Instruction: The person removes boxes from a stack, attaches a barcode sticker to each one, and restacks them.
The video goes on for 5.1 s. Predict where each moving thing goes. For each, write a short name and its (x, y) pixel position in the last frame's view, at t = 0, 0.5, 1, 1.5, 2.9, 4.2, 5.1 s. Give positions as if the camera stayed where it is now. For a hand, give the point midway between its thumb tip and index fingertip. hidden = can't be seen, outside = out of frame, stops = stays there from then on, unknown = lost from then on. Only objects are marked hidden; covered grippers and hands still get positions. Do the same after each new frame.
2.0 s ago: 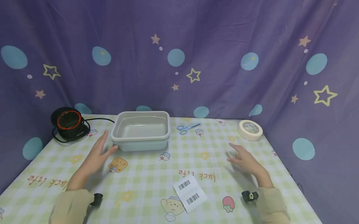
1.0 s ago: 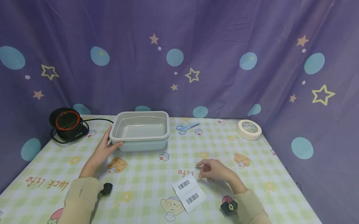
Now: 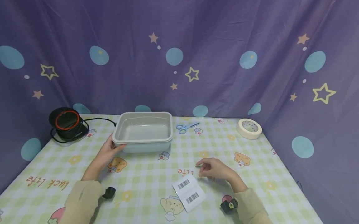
beige plastic box: (146, 129) (152, 132) (158, 135) (169, 138) (178, 140) stops
light blue plastic box: (147, 148) (153, 152) (158, 155) (169, 158) (178, 162) hidden (179, 162)
right hand: (193, 170) (194, 166) (195, 154) (197, 148) (198, 146) stops

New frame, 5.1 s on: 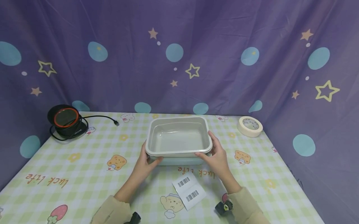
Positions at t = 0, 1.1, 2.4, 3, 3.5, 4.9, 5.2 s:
beige plastic box: (179, 136) (197, 123) (230, 133) (221, 140) (217, 142) (212, 142) (212, 142)
light blue plastic box: (179, 161) (178, 151) (162, 142) (152, 143) stops
left hand: (152, 147) (155, 149) (136, 147) (125, 147) (123, 146) (126, 146) (136, 151)
right hand: (199, 142) (220, 133) (250, 142) (239, 144) (237, 146) (229, 151) (206, 169)

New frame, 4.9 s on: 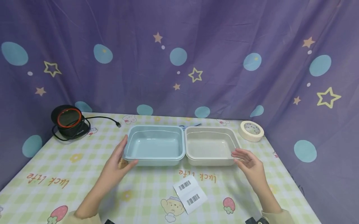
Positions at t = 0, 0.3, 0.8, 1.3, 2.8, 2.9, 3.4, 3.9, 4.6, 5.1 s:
barcode label backing sheet: (190, 194) (190, 194) (190, 194) (190, 193) (184, 180) (184, 180) (183, 182) stops
white barcode sticker: (185, 185) (185, 185) (185, 185) (184, 185) (182, 171) (183, 171) (183, 173) stops
left hand: (129, 147) (139, 152) (163, 168) (172, 179) (171, 183) stops
right hand: (231, 154) (208, 173) (195, 181) (190, 183) (189, 176) (189, 176) (189, 176) (188, 176) (194, 170) (189, 171)

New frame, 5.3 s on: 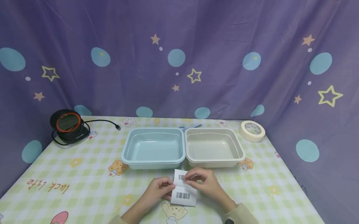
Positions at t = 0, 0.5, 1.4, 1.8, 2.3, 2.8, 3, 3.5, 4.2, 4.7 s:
right hand: (182, 179) (176, 182) (174, 184) (172, 185) (173, 186) (173, 186) (174, 185) (176, 181) (179, 179) (180, 178)

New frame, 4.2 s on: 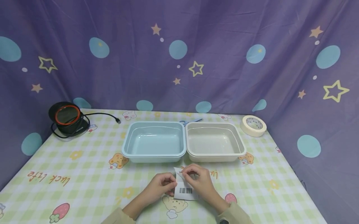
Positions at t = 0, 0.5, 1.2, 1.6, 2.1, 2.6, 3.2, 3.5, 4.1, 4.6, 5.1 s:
white barcode sticker: (183, 174) (184, 173) (186, 173) (187, 171) (189, 169) (190, 169) (192, 169) (195, 168) (199, 167) (204, 165) (207, 164)
right hand: (179, 174) (180, 173) (184, 168) (187, 166) (190, 165) (191, 165) (196, 165) (199, 164) (204, 162) (210, 160) (215, 157)

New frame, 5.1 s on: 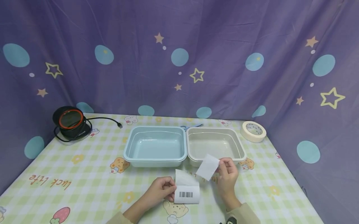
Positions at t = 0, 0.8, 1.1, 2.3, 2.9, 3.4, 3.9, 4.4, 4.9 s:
barcode label backing sheet: (187, 187) (187, 192) (188, 193) stops
white barcode sticker: (208, 167) (206, 167) (207, 167) (198, 173) (197, 167) (200, 164) (202, 164) (203, 166) (209, 173)
left hand: (173, 189) (173, 191) (172, 190) (194, 175) (194, 173) (192, 173) (191, 171) (191, 173) (198, 181)
right hand: (216, 161) (213, 160) (214, 159) (200, 170) (193, 174) (194, 174) (209, 158) (210, 165) (214, 174)

